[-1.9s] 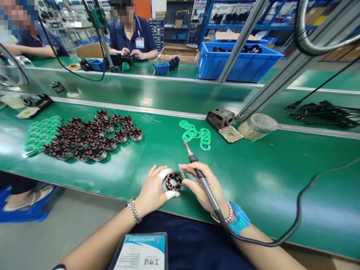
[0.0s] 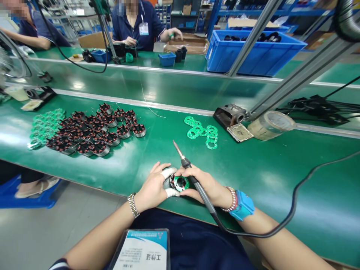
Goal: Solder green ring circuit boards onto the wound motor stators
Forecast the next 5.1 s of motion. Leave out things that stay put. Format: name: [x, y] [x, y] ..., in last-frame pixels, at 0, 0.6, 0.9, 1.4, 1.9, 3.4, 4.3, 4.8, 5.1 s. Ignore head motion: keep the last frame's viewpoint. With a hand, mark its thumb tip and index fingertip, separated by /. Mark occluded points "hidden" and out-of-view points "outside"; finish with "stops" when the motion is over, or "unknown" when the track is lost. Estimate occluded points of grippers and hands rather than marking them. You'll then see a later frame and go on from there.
soldering iron: [197, 185] [194, 185] [195, 184] [197, 186] [198, 182] [231, 210] [200, 196] [202, 199] [229, 206]
left hand: [179, 191]/[179, 170] [179, 190]/[178, 169] [176, 190]/[176, 166] [167, 183]/[167, 182] [178, 176]/[176, 175] [176, 176]/[173, 179] [179, 187]/[176, 187] [178, 183]/[174, 186] [178, 183]/[173, 185]
right hand: [181, 193]/[179, 177] [178, 188]/[178, 175] [178, 190]/[179, 174] [181, 188]/[180, 174] [182, 174]/[181, 170] [208, 197]/[199, 191] [183, 189]/[183, 175] [186, 186]/[182, 184] [205, 193]/[199, 184]

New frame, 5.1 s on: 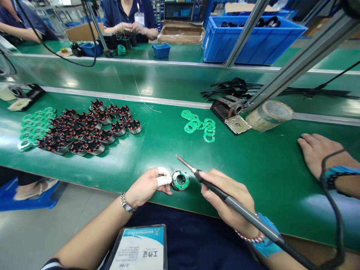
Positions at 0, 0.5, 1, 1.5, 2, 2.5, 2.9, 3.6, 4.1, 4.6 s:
soldering iron: [228, 200] [236, 203] [204, 190] [198, 189] [189, 190] [188, 193] [213, 199] [226, 215] [226, 219] [196, 197]
left hand: [176, 178]/[171, 181] [175, 177]/[171, 181] [173, 177]/[171, 180] [177, 187]/[175, 189] [176, 182]/[171, 182] [176, 181]/[171, 183] [175, 176]/[169, 180] stops
right hand: [203, 187]/[197, 179] [204, 188]/[196, 187] [190, 184]/[180, 180] [184, 186]/[179, 176] [177, 178]/[168, 178] [177, 180]/[169, 181] [192, 183]/[188, 182] [202, 199]/[191, 195] [202, 200]/[190, 198] [179, 191]/[180, 176]

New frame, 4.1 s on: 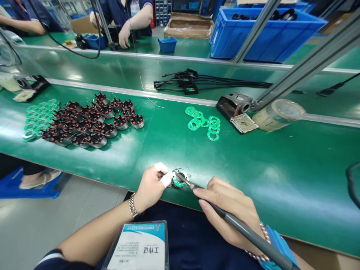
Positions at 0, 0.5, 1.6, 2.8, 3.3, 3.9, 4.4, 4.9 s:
soldering iron: [229, 218] [198, 194] [196, 186] [204, 183] [204, 183] [203, 191] stops
green ring circuit board: [180, 177] [180, 178] [181, 175] [188, 176] [186, 175] [186, 182] [187, 180] [187, 178]
left hand: [174, 173]/[171, 177] [174, 173]/[170, 176] [171, 175]/[171, 178] [176, 175]/[176, 175] [173, 181]/[179, 172] [169, 181]/[178, 179] [173, 179]/[176, 180] [174, 190]/[183, 174]
right hand: [204, 197]/[193, 194] [180, 187]/[182, 173] [182, 180]/[180, 170] [187, 181]/[186, 168] [186, 184]/[187, 168] [186, 190]/[184, 175] [188, 188]/[185, 176] [186, 186]/[186, 171]

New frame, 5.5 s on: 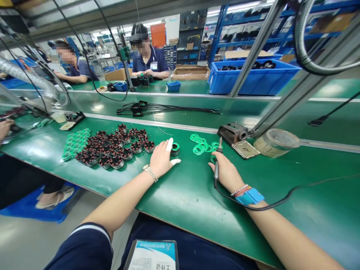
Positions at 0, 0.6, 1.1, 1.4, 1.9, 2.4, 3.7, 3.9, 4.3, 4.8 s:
soldering iron: [217, 164] [216, 195] [218, 210] [219, 212] [225, 222] [255, 226] [255, 228] [257, 225] [308, 190] [290, 200]
copper-wound motor stator: [149, 146] [156, 158] [171, 191] [179, 198] [185, 206] [184, 199] stops
green ring circuit board: [214, 158] [207, 187] [205, 201] stops
left hand: [175, 157]/[169, 137] [159, 162]/[160, 161] [169, 202]/[168, 179] [179, 210]/[179, 188] [184, 212]/[191, 198] [183, 206]/[191, 195] [184, 206]/[192, 196] [183, 206]/[191, 196] [181, 205]/[191, 196] [185, 207]/[190, 188]
right hand: [211, 161]/[210, 153] [208, 190]/[204, 181] [205, 204]/[201, 192] [204, 204]/[201, 195] [209, 207]/[206, 203] [230, 211]/[223, 208] [228, 216]/[221, 212] [232, 215]/[225, 210] [279, 170]/[276, 163] [259, 178]/[256, 170]

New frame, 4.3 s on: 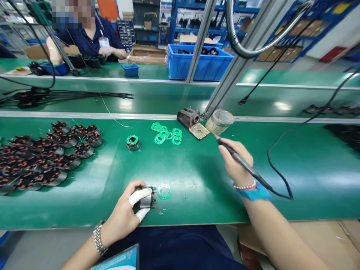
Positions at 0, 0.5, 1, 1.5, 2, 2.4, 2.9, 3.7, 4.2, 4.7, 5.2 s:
soldering iron: [237, 157] [227, 170] [194, 192] [177, 192] [171, 192] [168, 195] [168, 195] [181, 209] [167, 197] [171, 197] [191, 210]
copper-wound motor stator: [146, 197] [146, 195] [155, 191] [156, 193] [152, 194] [153, 193] [155, 193] stops
green ring circuit board: [164, 192] [164, 192] [173, 189] [166, 184] [157, 194] stops
left hand: [144, 202]/[152, 191] [148, 203]/[150, 183] [158, 202]/[157, 179] [160, 202]/[158, 178] [159, 201]/[157, 182] [158, 199]/[156, 180] [159, 201]/[157, 178] [160, 197]/[156, 180] [142, 190]/[143, 186] [153, 186]/[152, 187] [152, 185]/[150, 190]
right hand: [220, 146]/[218, 140] [207, 157]/[204, 150] [173, 188]/[176, 175] [163, 191]/[161, 177] [153, 203]/[154, 184] [152, 198]/[152, 183] [152, 203]/[152, 187] [169, 203]/[165, 197] [155, 201]/[154, 186] [163, 190]/[153, 184] [173, 196]/[166, 197]

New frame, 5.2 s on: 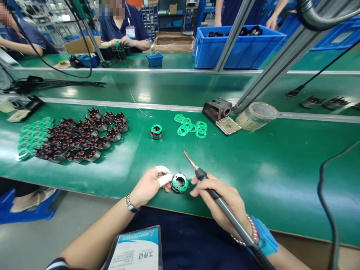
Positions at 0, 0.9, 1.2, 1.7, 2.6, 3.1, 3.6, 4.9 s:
soldering iron: [221, 204] [230, 208] [201, 190] [203, 195] [201, 192] [231, 207] [233, 209] [198, 194]
left hand: [176, 174]/[172, 179] [175, 176]/[173, 180] [174, 174]/[172, 174] [179, 185]/[175, 188] [176, 182]/[173, 186] [176, 182]/[172, 186] [177, 182]/[172, 186] [177, 187]/[176, 187]
right hand: [199, 188]/[193, 187] [205, 192]/[198, 186] [184, 183]/[178, 173] [186, 185]/[181, 176] [185, 182]/[182, 178] [206, 194]/[196, 194] [207, 196]/[197, 193] [182, 189]/[181, 177]

